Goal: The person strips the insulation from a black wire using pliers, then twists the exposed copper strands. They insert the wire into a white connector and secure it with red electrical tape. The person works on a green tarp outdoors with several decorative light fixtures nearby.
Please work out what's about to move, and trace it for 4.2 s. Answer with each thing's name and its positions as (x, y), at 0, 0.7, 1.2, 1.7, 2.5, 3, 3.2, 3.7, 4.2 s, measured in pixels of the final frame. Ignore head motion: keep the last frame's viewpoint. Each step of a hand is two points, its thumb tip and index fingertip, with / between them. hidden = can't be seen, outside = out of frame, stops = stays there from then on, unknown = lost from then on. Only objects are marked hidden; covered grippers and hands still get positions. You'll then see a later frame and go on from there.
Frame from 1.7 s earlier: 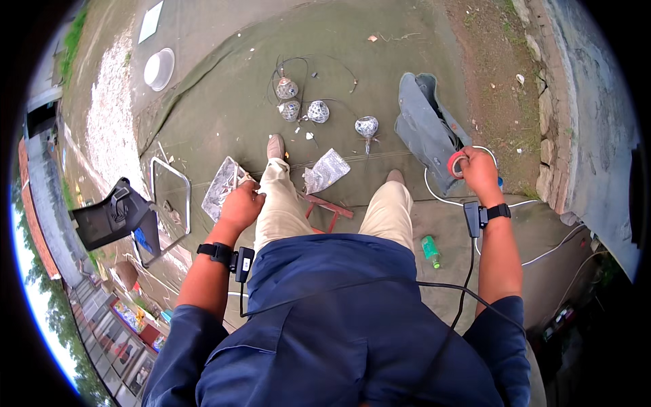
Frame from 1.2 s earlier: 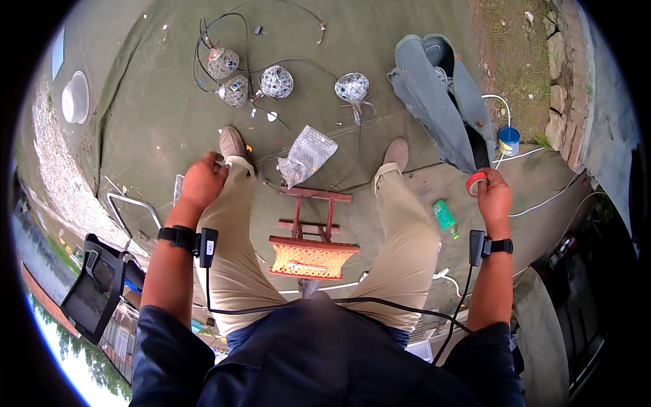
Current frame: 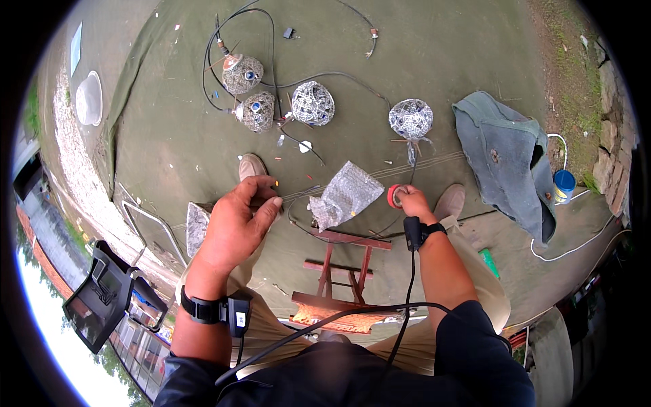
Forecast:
red electrical tape roll: (395, 196) (389, 152) (441, 208) (461, 212) (418, 236) (408, 230) (418, 230) (441, 202) (444, 292)
white plug with short cord: hidden hidden hidden hidden hidden hidden hidden (121, 182) (233, 310)
black lamp cable: (378, 233) (372, 192) (417, 258) (424, 245) (412, 213) (412, 191) (417, 186) (414, 223) (404, 337)
woven wire ball lamp: (411, 118) (392, 88) (381, 126) (384, 121) (366, 108) (355, 101) (362, 101) (384, 135) (350, 260)
left hand: (277, 203)/(271, 184) (311, 247)/(302, 215) (282, 221)/(262, 186) (208, 169)/(199, 148) (266, 317)/(262, 312) (287, 307)/(284, 307) (273, 305)/(272, 304) (105, 203)/(113, 193) (208, 310)/(213, 271)
right hand: (392, 192)/(392, 191) (385, 148)/(376, 145) (436, 197)/(417, 183) (457, 192)/(428, 180) (406, 215)/(390, 220) (402, 216)/(389, 219) (413, 214)/(393, 213) (436, 186)/(417, 172) (441, 296)/(423, 271)

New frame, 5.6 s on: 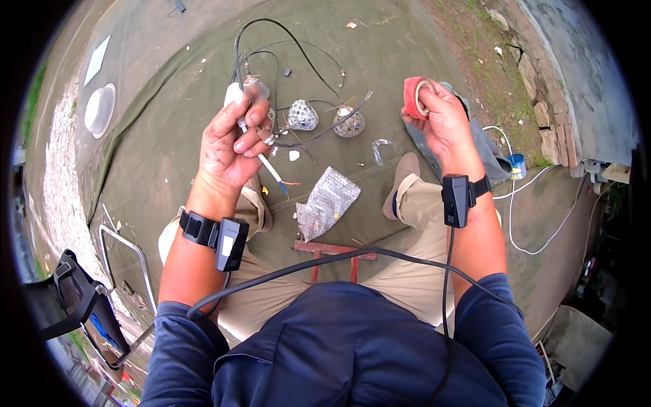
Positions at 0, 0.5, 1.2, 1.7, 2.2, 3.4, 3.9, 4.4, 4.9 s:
red electrical tape roll: (415, 98) (382, 116) (402, 110) (390, 118) (353, 151) (350, 166) stops
gray canvas tool bag: (476, 142) (476, 142) (476, 142) (476, 142) (476, 142) (476, 142) (446, 142) (439, 151) (440, 150)
white plug with short cord: (247, 130) (269, 139) (307, 168) (290, 176) stops
black lamp cable: (275, 143) (348, 129) (381, 134) (371, 142) (338, 131) (308, 130) (313, 126) (323, 127) (321, 122)
left hand: (239, 93)/(259, 91) (271, 103)/(285, 104) (309, 175)/(306, 158) (314, 169)/(308, 165) (335, 126)/(332, 124) (296, 107)/(296, 107) (306, 103)/(305, 103) (316, 103)/(315, 106) (315, 100)/(313, 102)
right hand: (419, 84)/(405, 85) (380, 101)/(369, 94) (405, 99)/(395, 86) (391, 108)/(382, 101) (354, 145)/(347, 141) (444, 94)/(438, 94) (459, 171)/(452, 167) (437, 176)/(433, 160) (431, 156)/(433, 152)

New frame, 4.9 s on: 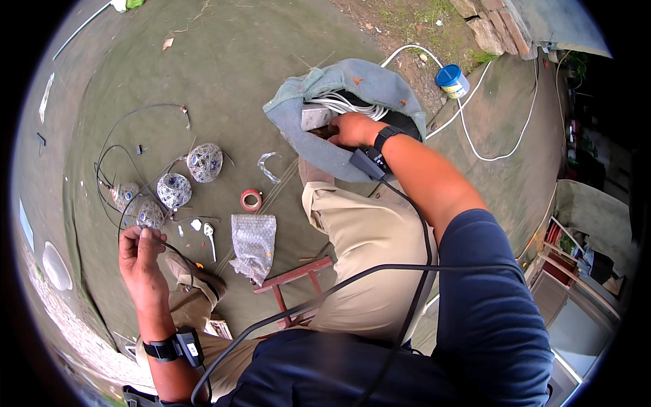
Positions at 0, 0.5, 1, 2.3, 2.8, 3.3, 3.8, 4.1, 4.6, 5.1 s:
black lamp cable: (168, 245) (171, 241) (174, 242) (176, 245) (177, 245) (175, 246) (174, 238) (175, 230) (176, 230) (174, 262)
left hand: (145, 232)/(147, 231) (149, 229)/(150, 229) (149, 227)/(153, 229) (153, 231)/(156, 234) (154, 231)/(157, 234) (153, 232)/(156, 233) (155, 224)/(157, 227) (155, 217)/(158, 220) (156, 216)/(157, 219) (149, 249)/(149, 246)
right hand: (329, 142)/(333, 130) (322, 165)/(336, 158) (320, 166)/(336, 163) (373, 88)/(386, 66) (372, 88)/(385, 67) (367, 90)/(369, 82) (351, 101)/(353, 97) (347, 104)/(347, 101) (347, 103)/(351, 98) (432, 74)/(450, 82)

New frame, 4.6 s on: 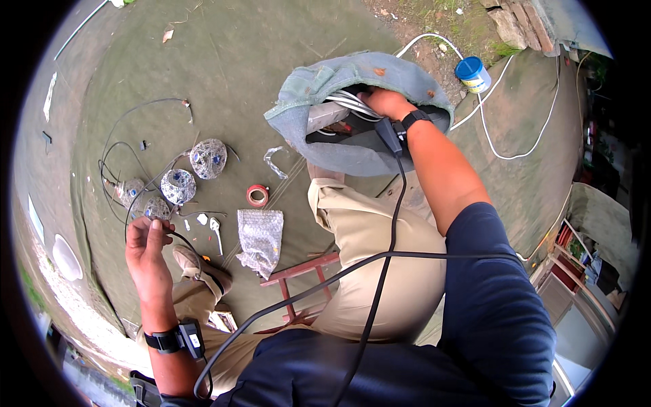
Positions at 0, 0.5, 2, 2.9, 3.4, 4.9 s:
green-handled wire stripper pliers: hidden (427, 83) (117, 297) (144, 347) (151, 337) (157, 315)
black lamp cable: (176, 235) (174, 269) (201, 332) (166, 336) (151, 326) (155, 323)
left hand: (155, 222)/(157, 224) (149, 257)/(148, 254) (125, 309)/(135, 276) (173, 371)/(179, 352) (186, 361)/(189, 339) (198, 320)/(196, 313)
right hand: (359, 95)/(365, 89) (454, 73)/(474, 82) (145, 317)/(163, 321) (135, 335)/(128, 305) (134, 330)/(133, 313) (142, 336)/(144, 309)

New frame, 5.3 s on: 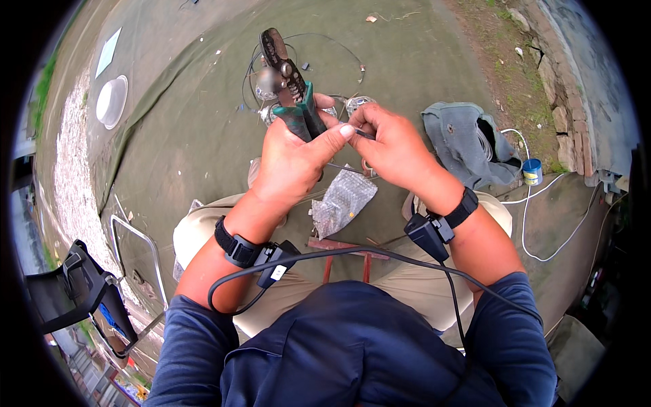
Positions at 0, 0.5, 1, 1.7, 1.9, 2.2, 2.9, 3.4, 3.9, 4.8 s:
green-handled wire stripper pliers: (295, 97) (279, 99) (287, 104) (336, 109) (337, 108) (342, 111) (336, 115) (339, 118) (343, 112) (348, 109)
black lamp cable: (358, 132) (347, 126) (350, 124) (372, 173) (373, 174) (374, 171) (371, 169) (369, 166) (367, 169) (369, 173)
left hand: (345, 129)/(331, 107) (332, 122)/(320, 97) (339, 129)/(325, 105) (331, 137)/(324, 97) (332, 140)/(328, 96) (335, 143)/(329, 97) (357, 159)/(365, 145) (359, 162)/(359, 147) (343, 145)/(328, 111) (339, 132)/(330, 110)
right hand: (346, 136)/(355, 132) (355, 127)/(352, 135) (355, 121)/(351, 128) (382, 103)/(367, 105) (384, 103)/(370, 103) (386, 100)/(378, 101) (362, 113)/(359, 112) (356, 110)/(353, 112) (358, 109)/(352, 120) (368, 107)/(359, 113)

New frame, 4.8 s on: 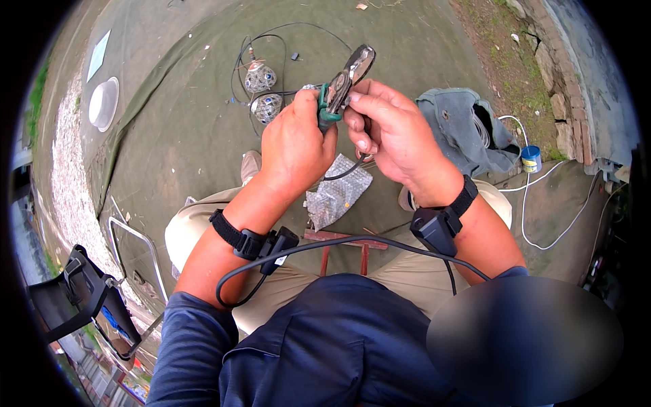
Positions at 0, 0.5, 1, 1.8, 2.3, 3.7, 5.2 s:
green-handled wire stripper pliers: (336, 97) (331, 91) (333, 89) (267, 78) (262, 78) (278, 80) (323, 103)
black lamp cable: (358, 163) (360, 168) (360, 166) (363, 165) (362, 164) (371, 143) (383, 152)
left hand: (328, 121)/(316, 98) (323, 118)/(312, 94) (317, 114)/(307, 88) (318, 102)/(303, 81) (310, 101)/(296, 83) (320, 113)/(313, 91) (333, 150)/(344, 134)
right hand: (354, 93)/(345, 100) (343, 98)/(335, 98) (349, 96)/(346, 101) (356, 101)/(343, 112) (355, 99)/(343, 109) (353, 102)/(342, 103) (357, 105)/(346, 121)

